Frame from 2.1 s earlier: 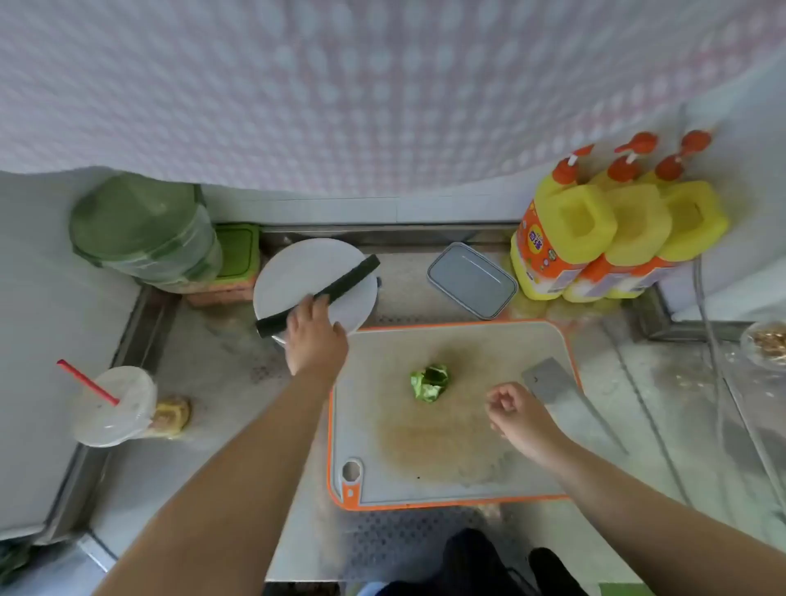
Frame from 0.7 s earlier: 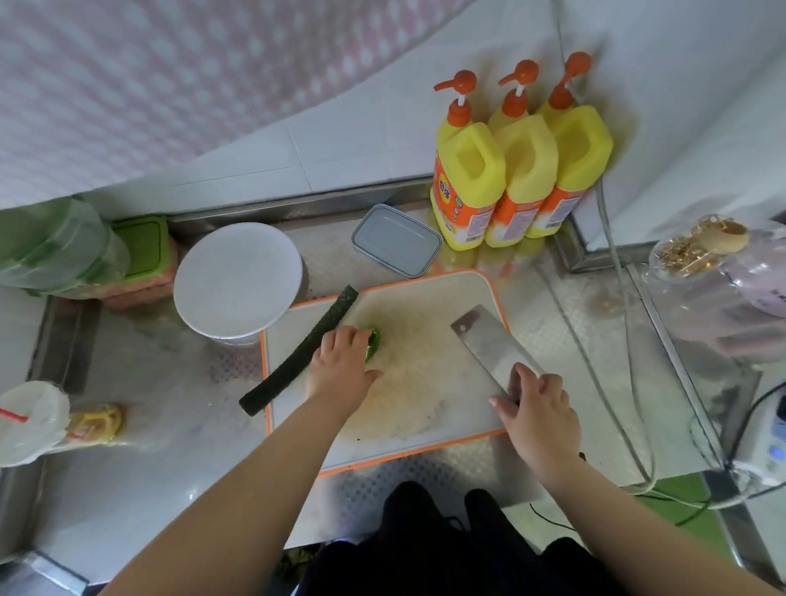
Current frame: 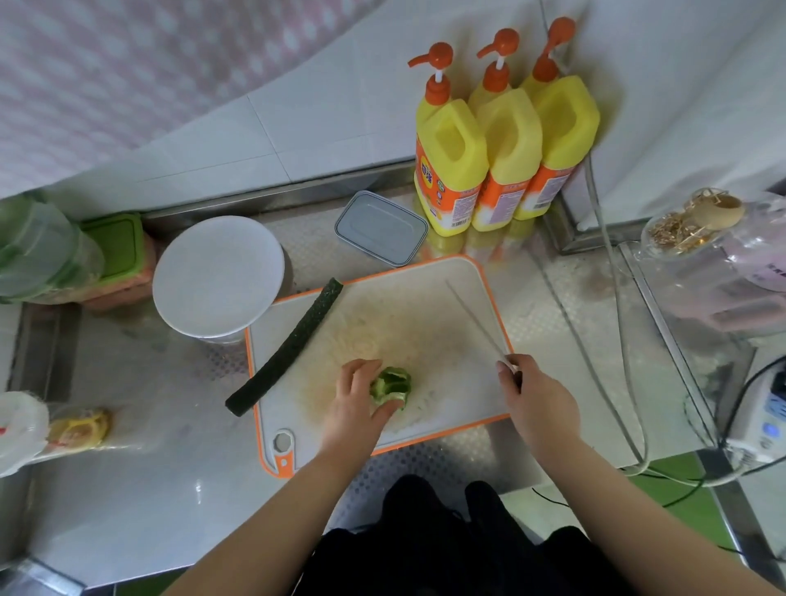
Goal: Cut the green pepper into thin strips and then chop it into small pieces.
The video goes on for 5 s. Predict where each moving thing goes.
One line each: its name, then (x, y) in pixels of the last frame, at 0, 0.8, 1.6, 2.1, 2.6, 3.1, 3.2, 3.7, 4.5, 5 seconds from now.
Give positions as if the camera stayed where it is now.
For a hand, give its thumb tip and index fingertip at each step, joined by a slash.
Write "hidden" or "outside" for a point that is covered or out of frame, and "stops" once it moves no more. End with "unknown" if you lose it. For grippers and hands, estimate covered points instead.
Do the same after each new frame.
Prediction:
green pepper: (391, 386) (395, 373) (394, 377) (396, 384) (398, 381) (409, 392) (417, 385) (430, 378) (412, 379) (413, 379)
steel cleaver: (484, 329) (433, 348) (444, 338) (435, 348) (433, 350) (450, 350) (454, 342) (440, 359) (425, 368) (424, 380)
left hand: (397, 399)/(381, 362) (378, 373)/(376, 370) (392, 368)/(381, 367) (374, 391)/(395, 392) (375, 394)/(396, 389) (393, 397)/(401, 393) (414, 403)/(412, 393) (432, 396)/(431, 391) (410, 398)/(416, 392) (416, 389)/(415, 392)
right hand: (503, 363)/(509, 356) (462, 378)/(460, 377) (462, 369)/(471, 391) (460, 379)/(471, 398) (458, 383)/(466, 403) (476, 385)/(489, 406) (480, 377)/(490, 399) (464, 394)/(469, 409) (459, 397)/(462, 404) (454, 395)/(460, 400)

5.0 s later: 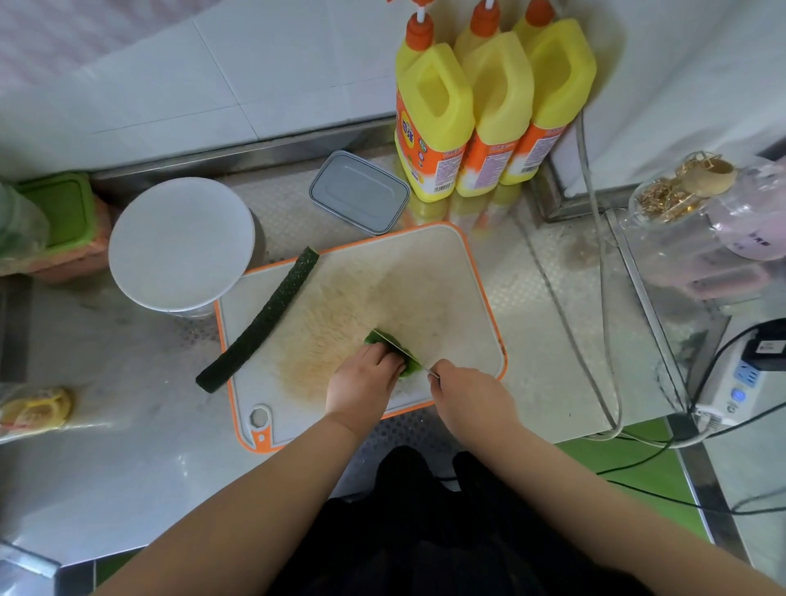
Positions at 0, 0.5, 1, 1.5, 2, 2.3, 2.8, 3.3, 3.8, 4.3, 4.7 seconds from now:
steel cleaver: (404, 354) (404, 354) (402, 347) (402, 346) (402, 338) (410, 329) (406, 359) (397, 347) (402, 355) (399, 352) (411, 338)
left hand: (396, 362)/(395, 366) (397, 362)/(397, 360) (395, 362)/(395, 365) (395, 367)/(395, 366) (379, 385)/(391, 366) (387, 370)/(390, 365) (387, 376)/(389, 371) (383, 382)/(389, 372) (385, 377)/(391, 372) (391, 367)/(386, 369) (385, 369)/(383, 371)
right hand: (435, 369)/(441, 373) (443, 380)/(442, 377) (455, 381)/(449, 375) (446, 377)/(443, 373) (437, 367)/(444, 368) (441, 359)/(448, 364) (447, 391)/(445, 385) (439, 378)/(434, 369) (450, 391)/(440, 380) (449, 389)/(440, 371) (443, 372)/(447, 373)

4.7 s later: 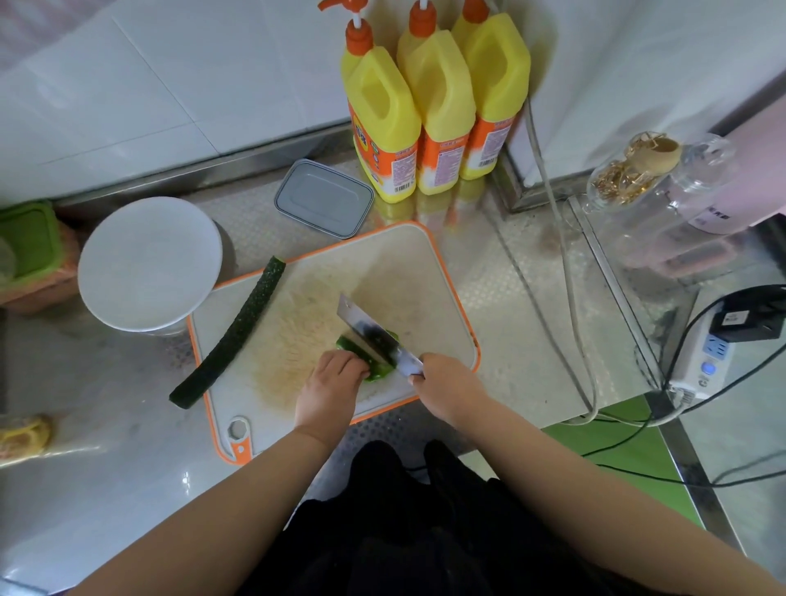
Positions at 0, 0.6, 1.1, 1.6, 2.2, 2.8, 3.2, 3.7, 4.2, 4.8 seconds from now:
steel cleaver: (382, 338) (375, 362) (367, 355) (367, 353) (370, 354) (386, 343) (375, 369) (364, 357) (368, 357) (384, 344)
right hand: (415, 369)/(421, 370) (415, 389)/(413, 375) (413, 383)/(409, 373) (418, 383)/(411, 374) (415, 375)/(415, 368) (416, 380)/(427, 383) (406, 390)/(413, 383) (410, 387)/(405, 377) (412, 390)/(414, 392) (414, 380)/(425, 383)

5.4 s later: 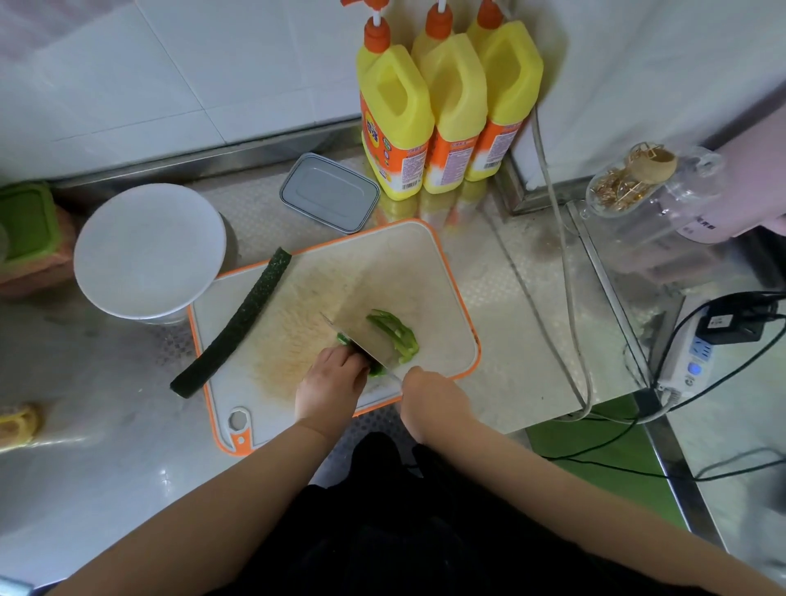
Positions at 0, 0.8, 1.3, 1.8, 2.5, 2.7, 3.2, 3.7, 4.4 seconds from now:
green pepper: (367, 355) (366, 354) (369, 357) (367, 357) (371, 355) (378, 349) (377, 350) (378, 350) (382, 346)
steel cleaver: (367, 351) (362, 344) (360, 337) (362, 344) (347, 338) (344, 337) (355, 347) (359, 348) (364, 350)
right hand: (410, 388)/(413, 380) (412, 378)/(407, 372) (399, 366)/(404, 368) (403, 379)/(409, 378) (397, 370)/(395, 365) (396, 371)/(392, 365) (402, 381)/(402, 374) (400, 378)/(403, 373) (401, 381)/(411, 379)

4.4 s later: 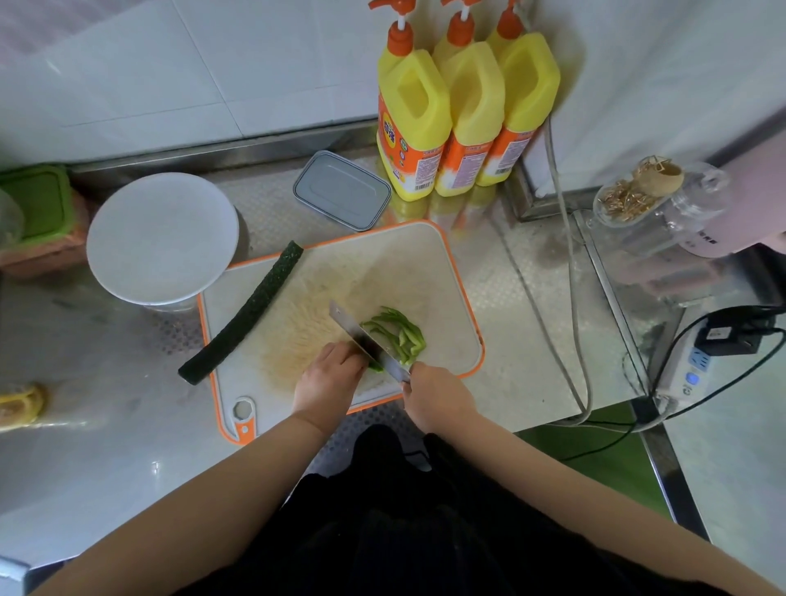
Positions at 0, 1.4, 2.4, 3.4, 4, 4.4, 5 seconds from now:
steel cleaver: (371, 345) (363, 346) (371, 343) (347, 338) (361, 333) (361, 332) (351, 342)
left hand: (360, 364)/(362, 366) (355, 373)/(365, 365) (357, 361)/(358, 366) (356, 367)/(360, 365) (349, 363)/(352, 365) (346, 363)/(349, 367) (343, 368)/(349, 367)
right hand: (406, 377)/(416, 377) (411, 379)/(410, 380) (406, 375)/(415, 375) (390, 369)/(391, 369) (390, 368)/(402, 372) (391, 367)/(402, 372) (388, 375)/(396, 376)

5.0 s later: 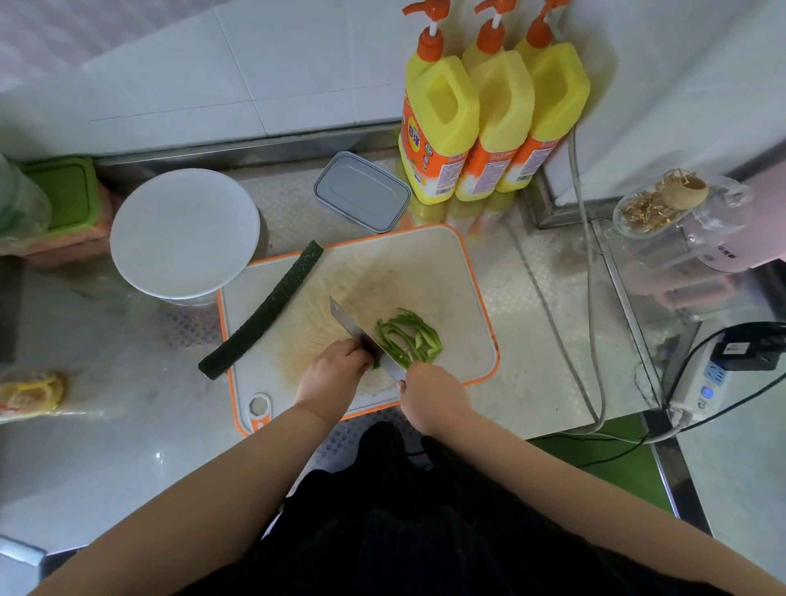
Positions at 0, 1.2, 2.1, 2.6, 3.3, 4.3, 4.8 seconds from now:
steel cleaver: (368, 343) (361, 341) (370, 349) (362, 347) (364, 348) (360, 347) (352, 342)
right hand: (405, 378)/(411, 378) (403, 379)/(404, 375) (405, 386)/(411, 382) (403, 388)/(403, 380) (403, 384)/(406, 384) (396, 379)/(403, 378) (391, 380)/(395, 380)

